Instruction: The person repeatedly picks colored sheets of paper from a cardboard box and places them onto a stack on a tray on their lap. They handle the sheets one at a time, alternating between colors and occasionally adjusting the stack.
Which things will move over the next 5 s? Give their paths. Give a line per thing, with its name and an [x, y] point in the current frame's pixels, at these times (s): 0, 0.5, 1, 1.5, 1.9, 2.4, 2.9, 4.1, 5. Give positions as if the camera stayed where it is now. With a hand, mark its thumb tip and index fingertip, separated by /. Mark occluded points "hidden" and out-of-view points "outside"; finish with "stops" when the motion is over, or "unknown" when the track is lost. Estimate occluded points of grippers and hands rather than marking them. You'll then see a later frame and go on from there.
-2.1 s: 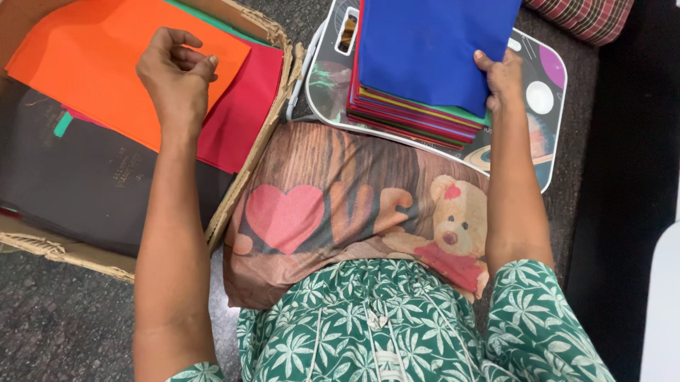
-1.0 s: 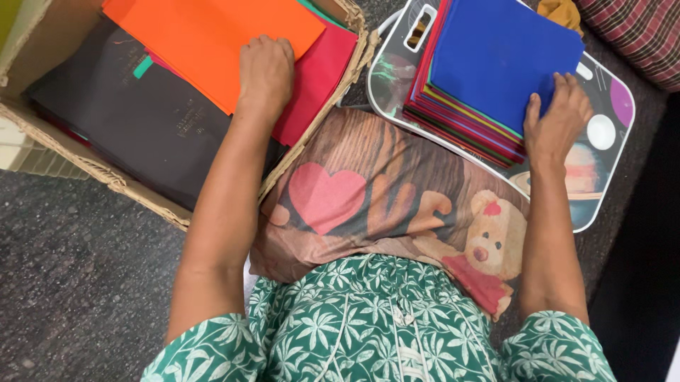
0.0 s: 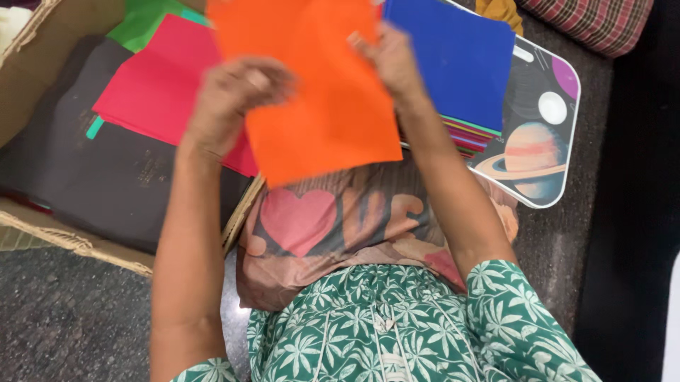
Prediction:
orange sheet: [313, 83] [460, 47] [454, 53] [467, 56] [430, 61] stops
red sheet: [159, 85] [159, 85] [159, 85] [159, 85] [159, 85] [159, 85] [159, 85] [349, 27] [498, 3]
left hand: [263, 79]/[277, 67] [265, 73]/[270, 69] [273, 83]/[275, 76] [273, 87]/[274, 78] [275, 101]/[263, 72] [262, 108]/[250, 82] [262, 105]/[254, 83] [226, 45]/[212, 20] [259, 76]/[252, 62]
right hand: [353, 40]/[352, 33] [475, 78]/[480, 71] [467, 97]/[470, 89] [459, 99]/[465, 92] [496, 124]/[505, 116] [486, 128]/[491, 119] [432, 123]/[433, 113] outside outside

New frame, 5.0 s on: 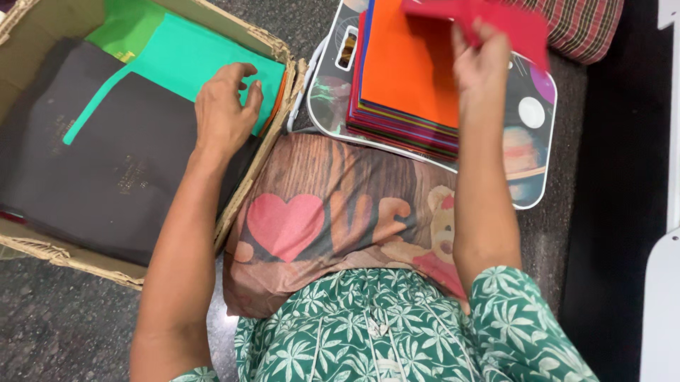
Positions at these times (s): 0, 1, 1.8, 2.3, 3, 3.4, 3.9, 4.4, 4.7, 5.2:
red sheet: [489, 21] [434, 64] [436, 71] stops
black sheet: [130, 176] [130, 176] [130, 176] [130, 176] [156, 149] [163, 119] [285, 63] [407, 57] [425, 68] [435, 72]
left hand: [258, 85]/[251, 70] [265, 91]/[261, 78] [258, 91]/[250, 72] [269, 127]/[251, 83] [261, 97]/[255, 89] [247, 82]/[248, 62] [219, 58]/[191, 20] [245, 79]/[240, 57] [244, 82]/[240, 61] [255, 91]/[251, 70]
right hand: [482, 18]/[485, 10] [439, 101]/[439, 99] [446, 129]/[456, 110] [418, 138]/[427, 119] [362, 127]/[366, 107] [228, 73]/[210, 74] [341, 28]/[337, 34] [460, 74]/[467, 57] [476, 86]/[485, 68] [483, 102]/[494, 86]

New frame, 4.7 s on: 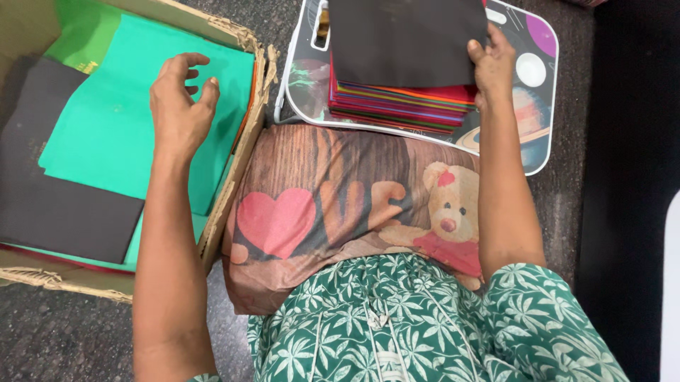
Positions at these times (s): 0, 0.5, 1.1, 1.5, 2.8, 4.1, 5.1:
black sheet: [408, 32] [421, 34] [414, 32] [429, 37] [376, 71] stops
turquoise green sheet: [136, 115] [136, 115] [136, 115] [136, 115] [136, 115] [142, 122] [381, 4]
left hand: [212, 81]/[203, 60] [226, 89]/[218, 67] [229, 95]/[221, 73] [230, 96]/[222, 74] [233, 101]/[222, 78] [220, 94]/[214, 83] [273, 85]/[255, 56]
right hand: [468, 43]/[475, 20] [478, 59]/[489, 39] [453, 59]/[471, 35] [381, 54]/[382, 51] [379, 98]/[405, 42] [380, 96]/[406, 49] outside

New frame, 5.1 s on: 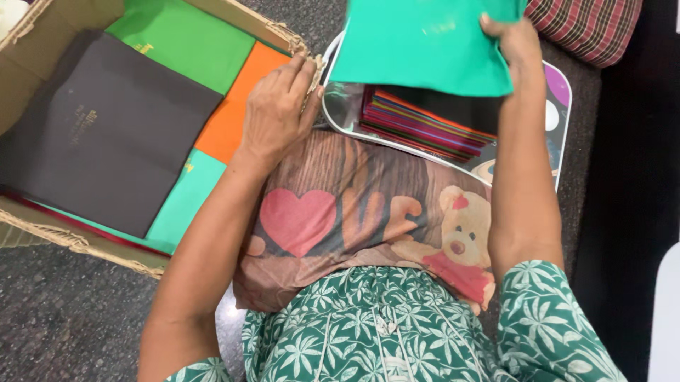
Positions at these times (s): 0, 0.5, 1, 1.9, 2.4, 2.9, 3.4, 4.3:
turquoise green sheet: [425, 37] [452, 58] [463, 57] stops
black sheet: [101, 129] [101, 129] [101, 129] [101, 129] [101, 129] [92, 134] [286, 75] [462, 55]
left hand: [321, 90]/[310, 62] [315, 92]/[310, 66] [315, 91]/[310, 74] [292, 96]/[287, 67] [264, 99]/[238, 72] [199, 75]/[203, 80] [339, 122]/[346, 103] [214, 72]/[208, 59]
right hand: [481, 19]/[481, 16] [496, 65]/[497, 56] [506, 62]/[509, 53] [525, 71]/[550, 50] [542, 74]/[566, 51] [526, 57]/[544, 35] [352, 39]/[341, 62] [507, 59]/[510, 47]

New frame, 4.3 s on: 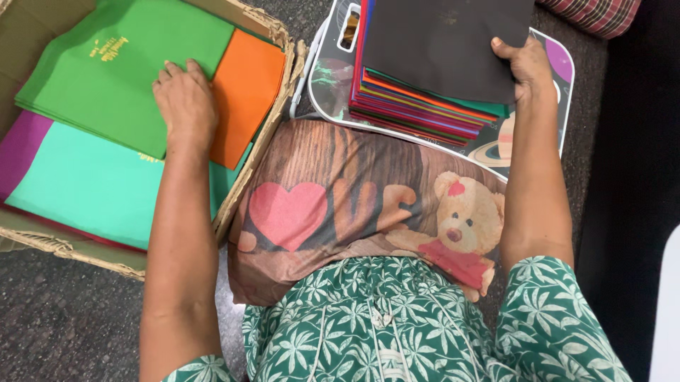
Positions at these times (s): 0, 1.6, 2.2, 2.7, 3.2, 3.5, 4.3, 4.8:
black sheet: [446, 40] [445, 79] hidden hidden hidden hidden hidden hidden
green sheet with gold print: [122, 72] [386, 23] [447, 42] [453, 46] [437, 51] [431, 84] stops
orange sheet: [242, 93] [242, 93] [242, 93] [242, 93] [242, 93] [174, 79] [354, 50] [453, 33]
left hand: [194, 78]/[186, 64] [254, 59]/[247, 41] [256, 73]/[251, 55] [262, 95]/[251, 69] [272, 118]/[253, 78] [248, 77]/[245, 81] [206, 42]/[210, 39] [227, 51]/[227, 48]
right hand: [493, 40]/[497, 27] outside [496, 46]/[494, 42] [497, 49]/[495, 40] [510, 43]/[522, 29] [484, 32]/[488, 12] unknown

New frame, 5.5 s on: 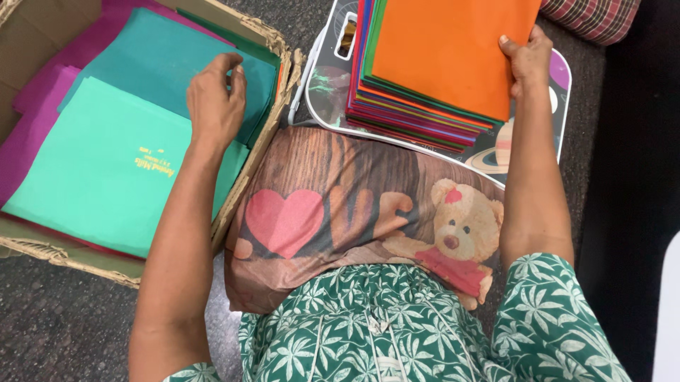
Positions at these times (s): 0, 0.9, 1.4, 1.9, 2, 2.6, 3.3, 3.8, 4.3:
orange sheet: [450, 48] [438, 41] [437, 40] [435, 49] stops
mint green sheet with gold print: [101, 164] [101, 164] [101, 164] [101, 164] [101, 164] [101, 164] [95, 171] [107, 92] [175, 66]
left hand: [239, 67]/[237, 58] [242, 79]/[242, 66] [257, 102]/[249, 79] [258, 104]/[249, 81] [259, 104]/[249, 81] [269, 124]/[248, 88] [233, 107]/[207, 112] [206, 51]/[199, 39] [218, 45]/[177, 7]
right hand: [502, 34]/[508, 24] [493, 26]/[502, 13] [470, 36]/[518, 2] [389, 58]/[409, 17] [389, 61]/[408, 20] [390, 72]/[404, 30] [384, 58]/[399, 16] [342, 76]/[351, 47] [260, 89]/[257, 74]

